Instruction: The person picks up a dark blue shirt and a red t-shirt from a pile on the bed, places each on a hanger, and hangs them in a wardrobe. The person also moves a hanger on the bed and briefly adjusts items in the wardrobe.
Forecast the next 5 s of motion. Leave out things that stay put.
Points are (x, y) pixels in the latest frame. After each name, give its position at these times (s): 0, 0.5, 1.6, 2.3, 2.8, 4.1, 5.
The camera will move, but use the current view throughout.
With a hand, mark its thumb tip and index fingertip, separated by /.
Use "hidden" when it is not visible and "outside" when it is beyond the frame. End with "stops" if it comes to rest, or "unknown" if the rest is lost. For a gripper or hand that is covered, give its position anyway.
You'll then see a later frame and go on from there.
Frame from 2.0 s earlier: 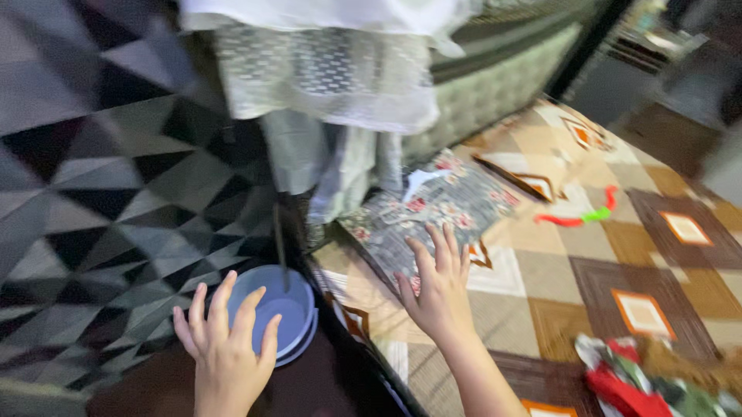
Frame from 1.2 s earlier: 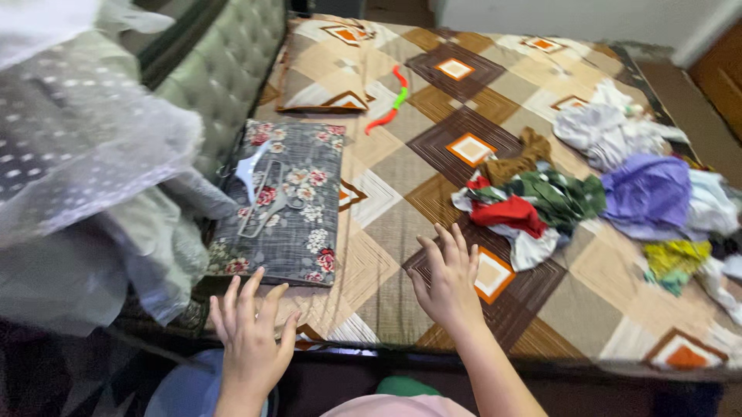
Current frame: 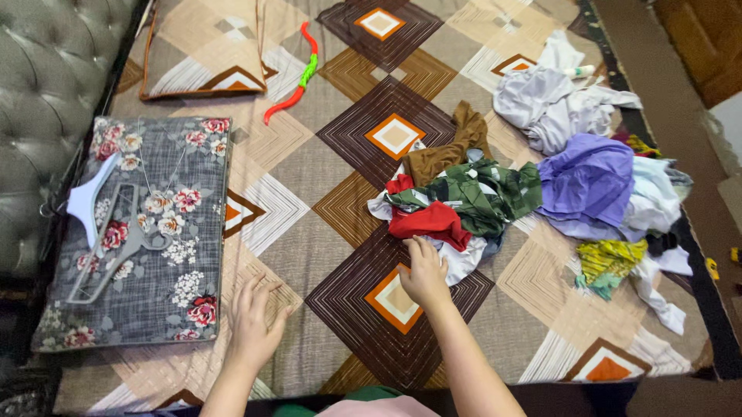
red sleeveless t-shirt: (427, 221) (429, 216) (420, 211) (315, 240) (310, 285) (256, 299) (269, 276)
left hand: (289, 310)/(277, 284) (292, 284)/(282, 260) (283, 276)/(271, 256) (286, 314)/(269, 287) (258, 292)/(229, 260) (225, 316)/(189, 257) (171, 252)/(156, 237)
right hand: (401, 271)/(409, 244) (393, 241)/(399, 209) (406, 219)/(426, 206) (335, 225)/(350, 200) (302, 254)/(305, 214) (254, 262)/(266, 231) (347, 243)/(373, 216)

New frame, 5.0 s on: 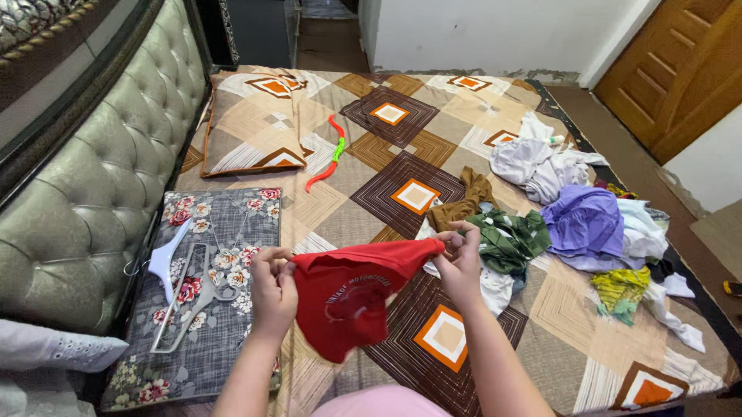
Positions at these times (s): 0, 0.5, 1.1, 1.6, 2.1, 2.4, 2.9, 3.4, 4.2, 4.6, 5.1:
red sleeveless t-shirt: (351, 294) (374, 289) (364, 308) (373, 301) (370, 339) (364, 286) (364, 286) (367, 285) (370, 301) (376, 303) (376, 303)
left hand: (291, 266)/(283, 252) (310, 291)/(306, 272) (306, 284)/(287, 261) (291, 301)/(283, 280) (305, 269)/(304, 256) (313, 243)/(308, 226) (330, 350)/(318, 336) (344, 357)/(325, 341) (338, 375)/(335, 357) (312, 355)/(304, 342) (224, 324)/(207, 312)
right hand: (429, 250)/(450, 226) (438, 269)/(447, 241) (441, 266)/(454, 249) (458, 294)/(459, 256) (430, 252)/(433, 239) (401, 229)/(413, 214) (415, 325)/(426, 307) (418, 325)/(431, 307) (432, 361)/(439, 340) (413, 322)/(421, 300) (344, 271)/(351, 245)

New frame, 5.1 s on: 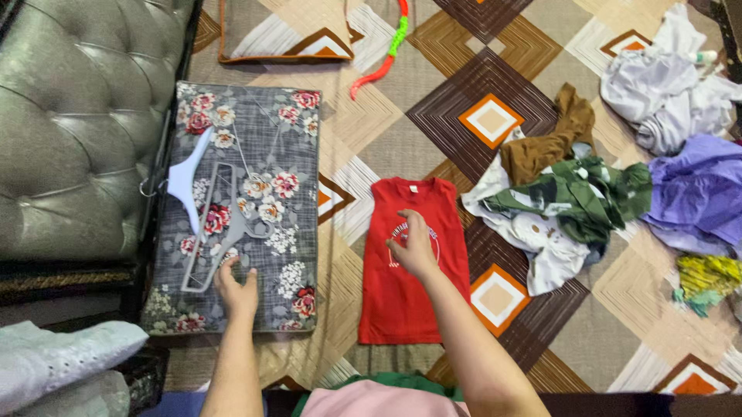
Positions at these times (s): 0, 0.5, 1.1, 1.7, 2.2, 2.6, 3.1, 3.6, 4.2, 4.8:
pale blue plastic hanger: (182, 178) (182, 178) (188, 175) (185, 171) (157, 162) (172, 188) (268, 197) (367, 240) (426, 298) (458, 296)
grey plastic hanger: (230, 227) (234, 222) (247, 227) stops
left hand: (253, 272)/(235, 258) (223, 238)/(205, 226) (219, 227)/(216, 224) (198, 227)/(195, 218) (179, 223)/(166, 213) (194, 245)/(196, 230) (243, 265)/(239, 244) (300, 275)/(313, 257) (351, 312)/(375, 307) (381, 307)/(394, 290)
right hand: (389, 242)/(402, 213) (361, 233)/(369, 205) (368, 244)/(376, 220) (371, 250)/(375, 228) (375, 253)/(379, 233) (383, 263)/(386, 242) (388, 268)/(393, 246) (456, 253)/(462, 243) (461, 294)/(456, 284) (476, 313)/(489, 287)

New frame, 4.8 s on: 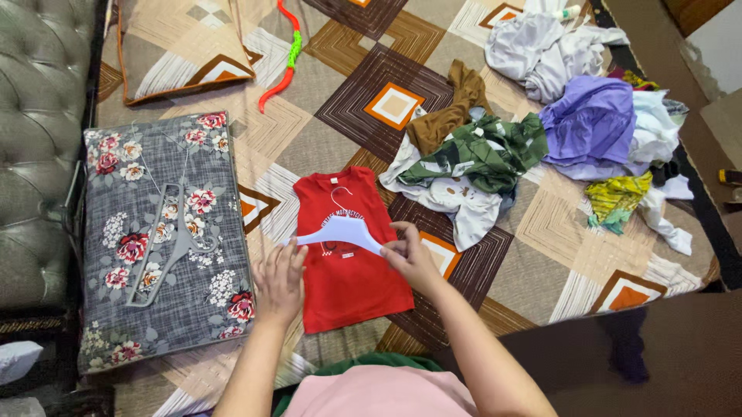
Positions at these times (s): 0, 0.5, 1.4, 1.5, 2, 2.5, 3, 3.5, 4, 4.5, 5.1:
red sleeveless t-shirt: (350, 255) (350, 255) (350, 255) (350, 255) (350, 255) (350, 255) (350, 255) (350, 255) (350, 241) stops
pale blue plastic hanger: (344, 231) (367, 258) (390, 261) (399, 264) (403, 265) (437, 253) (437, 263) (431, 261) (427, 260) (415, 264) (402, 271)
left hand: (301, 270)/(303, 248) (363, 270)/(378, 255) (385, 293)/(381, 289) (391, 300)/(387, 288) (389, 294)/(377, 270) (339, 311)/(324, 289) (339, 332)/(346, 323) (340, 323)/(344, 316) (338, 319)/(338, 321) (339, 321)/(341, 318) (343, 296)/(337, 287)
right hand: (383, 251)/(392, 228) (387, 275)/(403, 251) (425, 254)/(437, 227) (429, 256)/(428, 226) (425, 268)/(430, 229) (447, 274)/(469, 247) (448, 284)/(468, 261) (444, 278)/(461, 255) (440, 277)/(453, 251) (431, 279)/(439, 251) (417, 288)/(423, 259)

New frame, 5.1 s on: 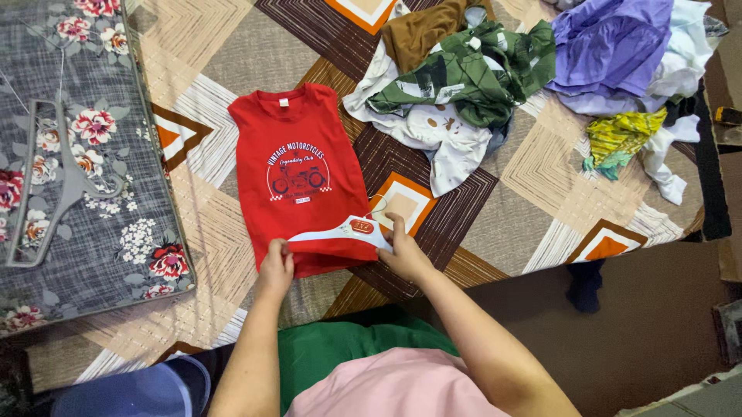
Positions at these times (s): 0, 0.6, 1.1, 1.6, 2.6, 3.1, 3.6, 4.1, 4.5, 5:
red sleeveless t-shirt: (301, 180) (295, 177) (298, 175) (299, 164) (327, 165) (322, 170) (310, 180) (286, 195) (268, 183) (299, 130)
pale blue plastic hanger: (361, 229) (350, 244) (350, 223) (351, 221) hidden hidden (367, 268) (324, 286) (309, 284) (352, 271)
left hand: (291, 253)/(284, 242) (298, 238)/(286, 226) (321, 254)/(307, 225) (331, 214)/(318, 190) (376, 263)/(374, 241) (372, 309)/(368, 283) (289, 279)/(256, 264) (237, 273)/(188, 276) (200, 312)/(151, 333) (40, 237)/outside
right hand: (378, 250)/(388, 214) (371, 261)/(374, 222) (360, 247)/(380, 217) (360, 246)/(380, 214) (374, 221)/(401, 185) (376, 216)/(413, 178) (345, 260)/(391, 215) (310, 282)/(349, 225) (285, 275)/(338, 205) (344, 254)/(448, 172)

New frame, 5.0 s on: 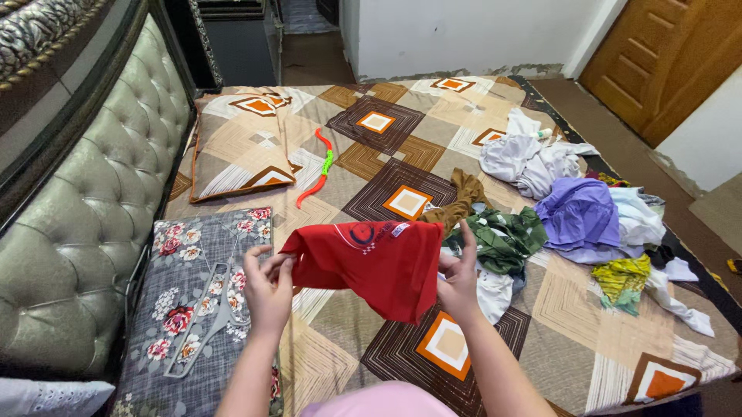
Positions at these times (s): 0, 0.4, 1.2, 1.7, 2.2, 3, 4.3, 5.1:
red sleeveless t-shirt: (371, 264) (376, 268) (367, 284) (382, 289) (390, 295) (396, 310) (435, 286) (406, 262)
pale blue plastic hanger: (425, 289) (445, 279) (430, 287) (438, 293) (444, 295) hidden (345, 307) (329, 255)
left hand: (287, 262)/(270, 249) (298, 256)/(278, 234) (305, 271)/(287, 232) (323, 285)/(334, 243) (333, 298)/(354, 248) (347, 311)/(366, 263) (343, 314)/(341, 260) (311, 279)/(296, 251)
right hand: (421, 272)/(464, 225) (426, 273)/(467, 227) (414, 290)/(447, 235) (420, 294)/(456, 240) (428, 298)/(464, 243) (434, 285)/(458, 258) (534, 262)/(574, 255) (524, 303)/(515, 277)

